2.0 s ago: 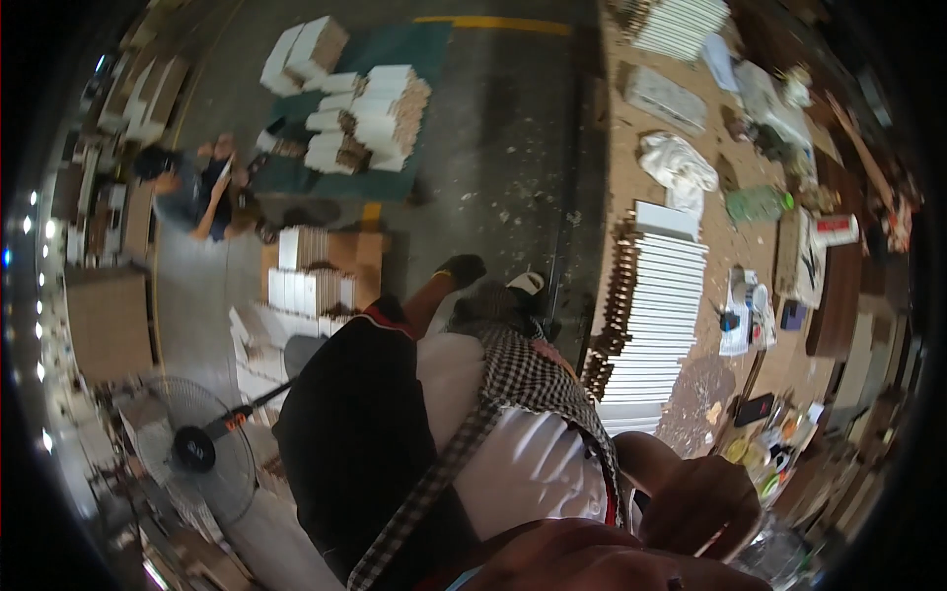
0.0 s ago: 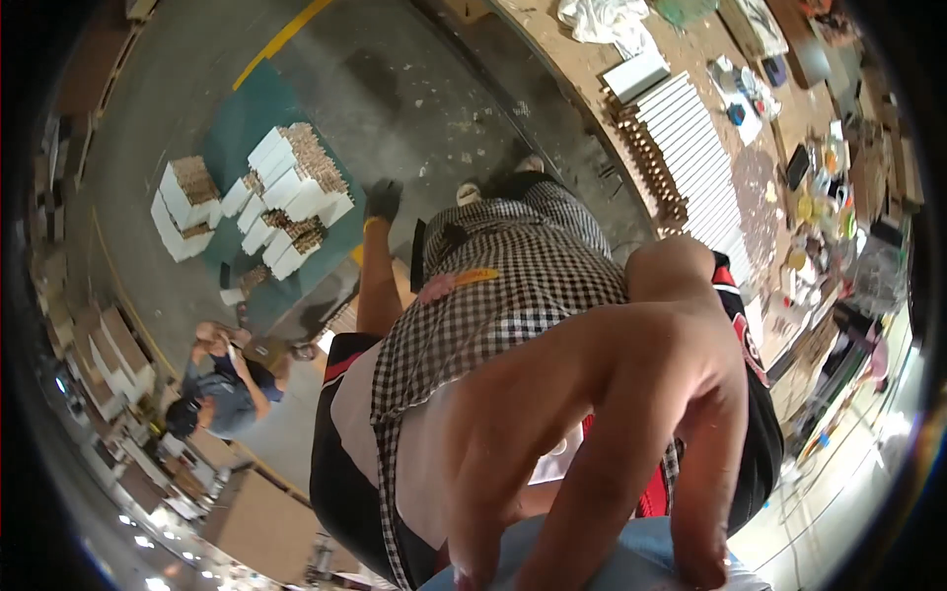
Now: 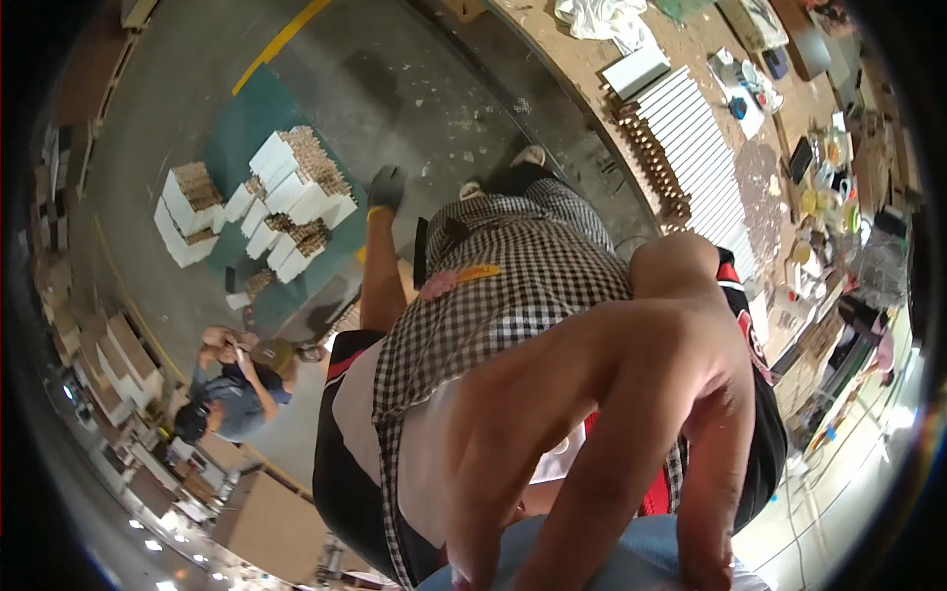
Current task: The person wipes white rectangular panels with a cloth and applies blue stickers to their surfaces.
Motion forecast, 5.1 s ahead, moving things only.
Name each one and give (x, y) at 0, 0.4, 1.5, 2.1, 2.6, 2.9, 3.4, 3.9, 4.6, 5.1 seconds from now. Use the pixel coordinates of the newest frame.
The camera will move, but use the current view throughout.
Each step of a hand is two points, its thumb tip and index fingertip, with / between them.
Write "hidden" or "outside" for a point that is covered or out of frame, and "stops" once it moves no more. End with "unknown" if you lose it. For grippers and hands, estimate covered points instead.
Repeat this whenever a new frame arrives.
white cloth: (602, 18) (602, 18) outside outside (699, 48) (739, 12) outside outside outside outside
white panel with dowels: (635, 71) (635, 71) (621, 51) outside outside outside outside outside outside outside
green plastic bottle: (681, 6) (681, 6) (681, 6) (685, 11) (760, 55) (685, 7) (694, 12) stops
left hand: (400, 173)/(395, 174) (506, 59)/(502, 48) (589, 60)/(610, 45) outside outside outside outside outside outside outside

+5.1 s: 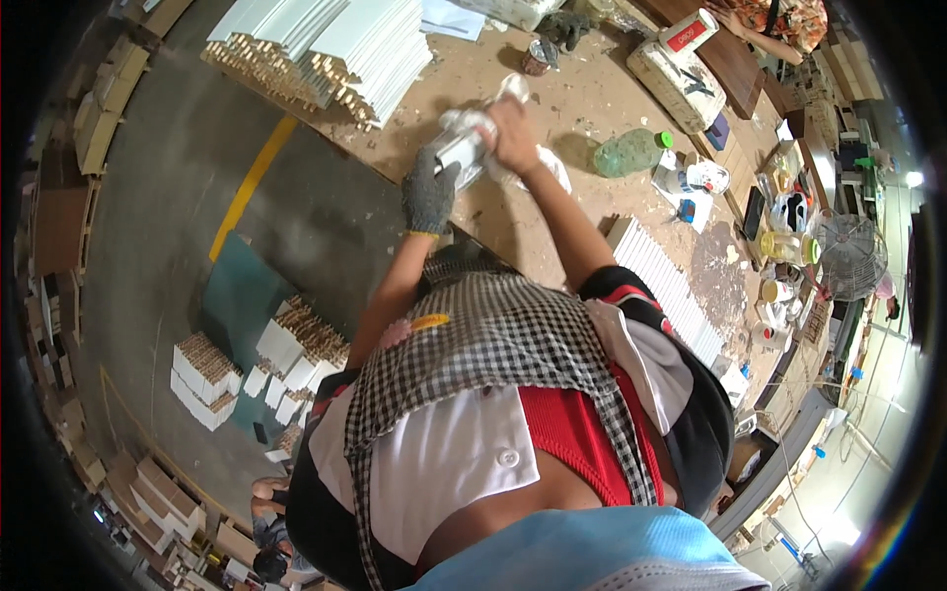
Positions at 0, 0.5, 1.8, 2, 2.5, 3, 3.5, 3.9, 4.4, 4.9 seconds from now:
white cloth: (500, 130) (516, 137) (557, 215) stops
white panel with dowels: (462, 149) (486, 153) (475, 148) (478, 144) (456, 141) (470, 141) stops
small blue scraper: (685, 210) (685, 210) (685, 210) (685, 210) (662, 209) (507, 104) (512, 96) (497, 105) (535, 99) (521, 118)
left hand: (458, 164)/(441, 150) (472, 192)/(470, 164) (455, 186)/(445, 150) (454, 182)/(448, 142) (441, 175)/(414, 144) (453, 171)/(430, 137) stops
right hand: (474, 128)/(482, 113) (513, 124)/(522, 115) (558, 170)/(555, 162) (638, 197)/(638, 195) (665, 210)/(665, 200) (523, 109)/(508, 90) (534, 96)/(510, 82) (519, 108)/(493, 95) (546, 107)/(533, 88) (527, 129)/(524, 107)

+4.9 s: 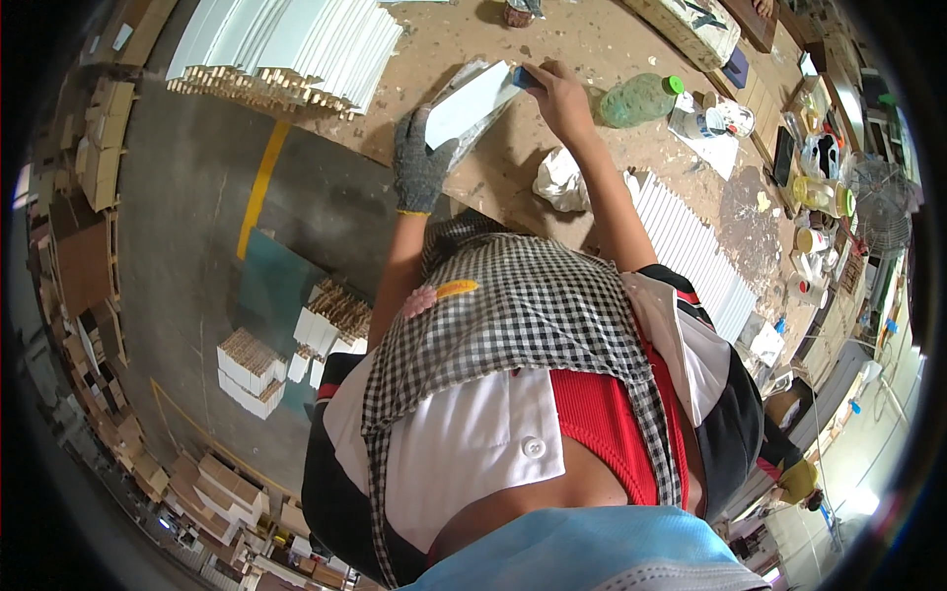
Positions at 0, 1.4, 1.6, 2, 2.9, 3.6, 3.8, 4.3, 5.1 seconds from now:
white cloth: (561, 179) (561, 179) (561, 179) (561, 179) (561, 179) (561, 179) (561, 179) (561, 179) (450, 116)
white panel with dowels: (471, 105) (470, 104) (465, 106) (467, 106) (473, 101) (470, 106) (473, 109) (456, 115) (493, 93)
small blue scraper: (524, 77) (516, 63) (524, 73) (425, 113) hidden (485, 95) (581, 146) (708, 154) (717, 164)
left hand: (459, 139)/(428, 109) (457, 140)/(425, 110) (456, 142)/(415, 105) (424, 118)/(430, 101) (414, 115)/(440, 109) (464, 126)/(459, 108) (469, 147)/(441, 117) (439, 169)/(394, 134) (474, 144)/(443, 115)
right hand: (532, 88)/(526, 64) (530, 75)/(518, 53) (530, 80)/(520, 59) (457, 109)/(431, 97) (471, 146)/(450, 140) (506, 98)/(493, 82) (581, 157)/(577, 138) (701, 148)/(712, 160) (457, 130)/(453, 111)

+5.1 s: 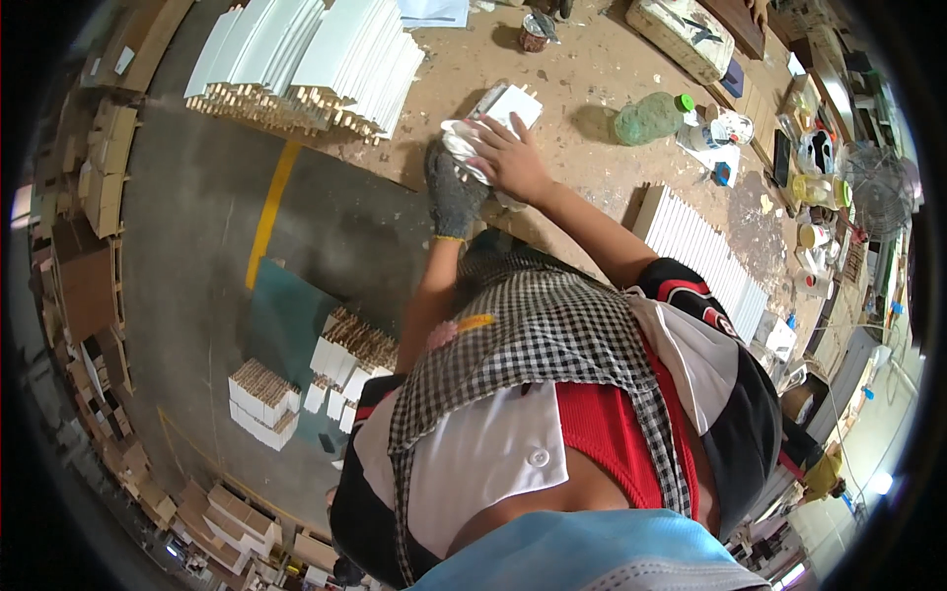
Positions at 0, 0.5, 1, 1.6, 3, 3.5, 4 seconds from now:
white cloth: (468, 143) (500, 130) (469, 143) (538, 147) (509, 191) (526, 175) (526, 175)
white panel with dowels: (506, 118) (490, 135) (506, 125) (511, 116) (463, 138) (286, 69) (321, 48)
left hand: (490, 170)/(459, 142) (495, 169)/(461, 137) (481, 169)/(454, 139) (522, 166)/(505, 129) (441, 157)/(460, 158) (316, 81)/(284, 55) (346, 67)/(303, 40)
right hand: (474, 156)/(468, 138) (513, 150)/(511, 133) (475, 181)/(476, 155) (552, 134)/(546, 122) (522, 217)/(506, 214) (496, 508)/(480, 532) outside

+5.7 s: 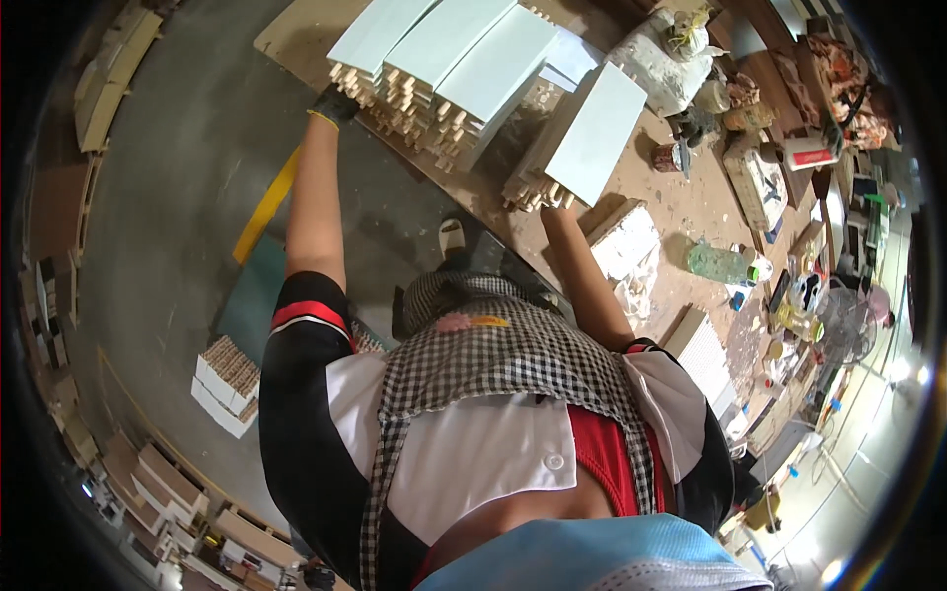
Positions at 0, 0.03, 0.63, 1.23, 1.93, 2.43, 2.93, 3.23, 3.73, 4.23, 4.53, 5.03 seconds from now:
white cloth: (633, 278) (633, 278) (633, 278) (633, 278) (633, 278) (633, 278) (630, 322) (687, 387) (704, 378) (686, 304) (608, 233) (636, 225)
white panel with dowels: hidden hidden hidden hidden hidden hidden hidden (674, 302) (665, 293) (609, 231) (616, 228) (603, 241)
stack of white panels: (580, 139) (577, 137) (507, 117) (528, 172) stops
left hand: (360, 78)/(358, 52) (364, 81)/(363, 55) (372, 75)/(372, 56) (530, 141)/(471, 60) (485, 82)/(466, 43) (511, 114)/(524, 80) (687, 309)/(696, 298) (668, 327)/(664, 292) (655, 304)/(649, 291) (587, 252)/(583, 220) (591, 256)/(578, 219) (598, 261)/(590, 228)
right hand: (578, 151)/(554, 140) (575, 148)/(550, 137) (546, 142)/(523, 128) (585, 224)/(598, 206) (579, 229)/(592, 212) (574, 257)/(597, 233) (611, 314)/(619, 297) (668, 380)/(672, 356) (706, 383)/(708, 364) (682, 288)/(688, 266) (591, 245)/(592, 224) (622, 240)/(626, 222)

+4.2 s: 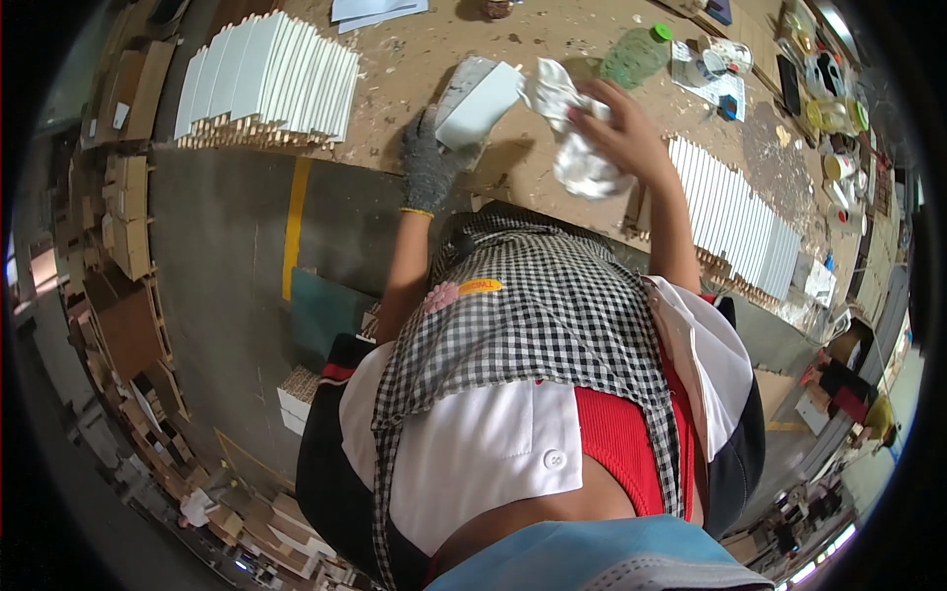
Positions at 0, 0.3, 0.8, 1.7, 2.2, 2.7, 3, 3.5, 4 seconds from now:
white cloth: (574, 130) (447, 104) (484, 79) (726, 83) (669, 42) (466, 72) (482, 124) (471, 112) (509, 65)
green plastic bottle: (633, 56) (633, 56) (633, 56) (675, 45) (631, 66) (645, 71) stops
white panel with dowels: (479, 106) (480, 98) (466, 118) (456, 104) (452, 102) (457, 113) (468, 101) (483, 93) (473, 106)
left hand: (463, 141)/(436, 110) (464, 143)/(431, 112) (474, 144)/(442, 112) (457, 163)/(403, 132) (453, 153)/(414, 126) (433, 130)/(428, 117) (429, 132)/(427, 122) (435, 129)/(432, 122) (440, 129)/(438, 122)
right hand: (572, 115)/(575, 86) (462, 132)/(451, 109) (505, 109)/(490, 86) (733, 66)/(726, 52) (665, 47)/(685, 39) (486, 85)/(489, 52) (513, 146)/(495, 144) (513, 129)/(488, 117) (523, 73)/(522, 66)

